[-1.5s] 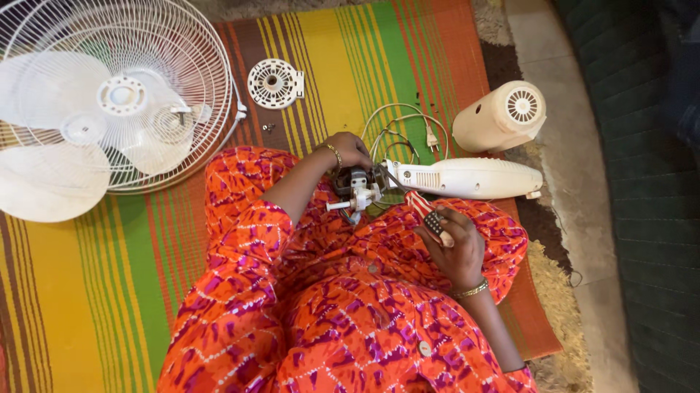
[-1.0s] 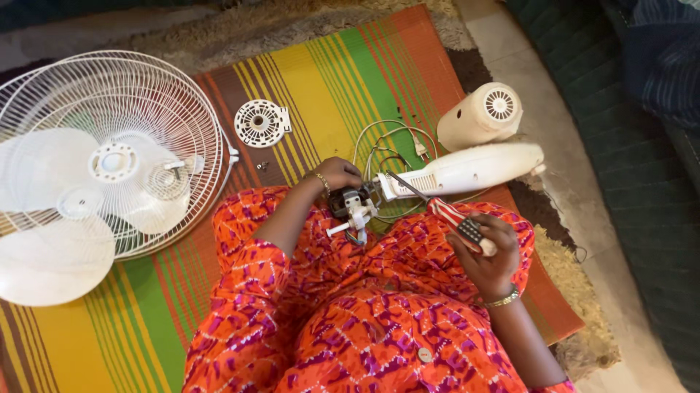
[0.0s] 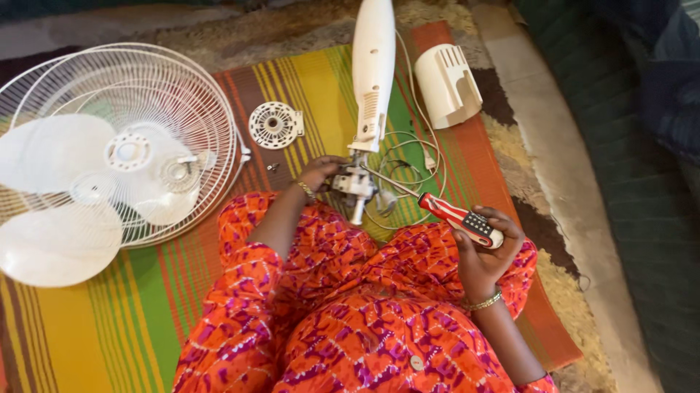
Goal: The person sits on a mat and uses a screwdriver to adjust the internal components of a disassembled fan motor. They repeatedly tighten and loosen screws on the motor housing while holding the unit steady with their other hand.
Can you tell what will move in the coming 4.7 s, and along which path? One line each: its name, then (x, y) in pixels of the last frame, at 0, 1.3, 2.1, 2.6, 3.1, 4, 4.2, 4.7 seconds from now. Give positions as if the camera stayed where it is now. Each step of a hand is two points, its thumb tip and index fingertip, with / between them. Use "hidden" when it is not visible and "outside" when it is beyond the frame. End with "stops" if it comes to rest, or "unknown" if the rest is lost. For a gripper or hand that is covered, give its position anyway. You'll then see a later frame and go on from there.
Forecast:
flag-patterned screwdriver: (440, 209) (375, 197) (363, 190) (370, 172) (385, 192) (446, 177) (422, 195) (415, 168)
fan motor with white stand column: (370, 122) (365, 130) (364, 131) (369, 131) (378, 133) (368, 135) (370, 134) (393, 139)
left hand: (339, 167)/(346, 162) (347, 182)/(339, 168) (348, 181)/(340, 167) (352, 183)/(341, 167) (360, 185)/(345, 169) (364, 175)/(351, 164) (368, 174)/(350, 162) (370, 186)/(353, 169)
right hand: (454, 231)/(493, 223) (393, 218)/(414, 205) (387, 213)/(402, 193) (395, 182)/(419, 147) (413, 205)/(434, 182) (484, 193)/(498, 190) (457, 207)/(473, 196) (447, 179)/(462, 168)

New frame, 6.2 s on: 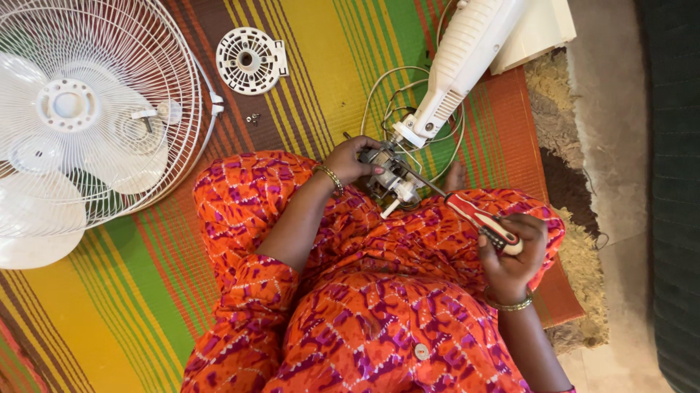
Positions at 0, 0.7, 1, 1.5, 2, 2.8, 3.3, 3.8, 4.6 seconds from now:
flag-patterned screwdriver: (464, 209) (528, 134) (497, 137) stops
fan motor with white stand column: (434, 112) (437, 120) (440, 120) (445, 117) (441, 103) (448, 105) (477, 91) (423, 59) (406, 50)
left hand: (384, 173)/(380, 148) (368, 143)/(360, 161) (380, 137)/(387, 161) (392, 142)/(385, 167) (393, 155)/(364, 154) (394, 157)/(363, 144) (340, 117)/(366, 118) (377, 163)/(376, 103) (388, 154)/(351, 98)
right hand: (483, 233)/(507, 227) (533, 145)/(545, 128) (433, 152)/(446, 138) (410, 166)/(414, 155) (412, 165)/(411, 156) (404, 174)/(408, 158) (410, 171)/(416, 156) (404, 160)/(412, 130) (407, 130)/(397, 126)

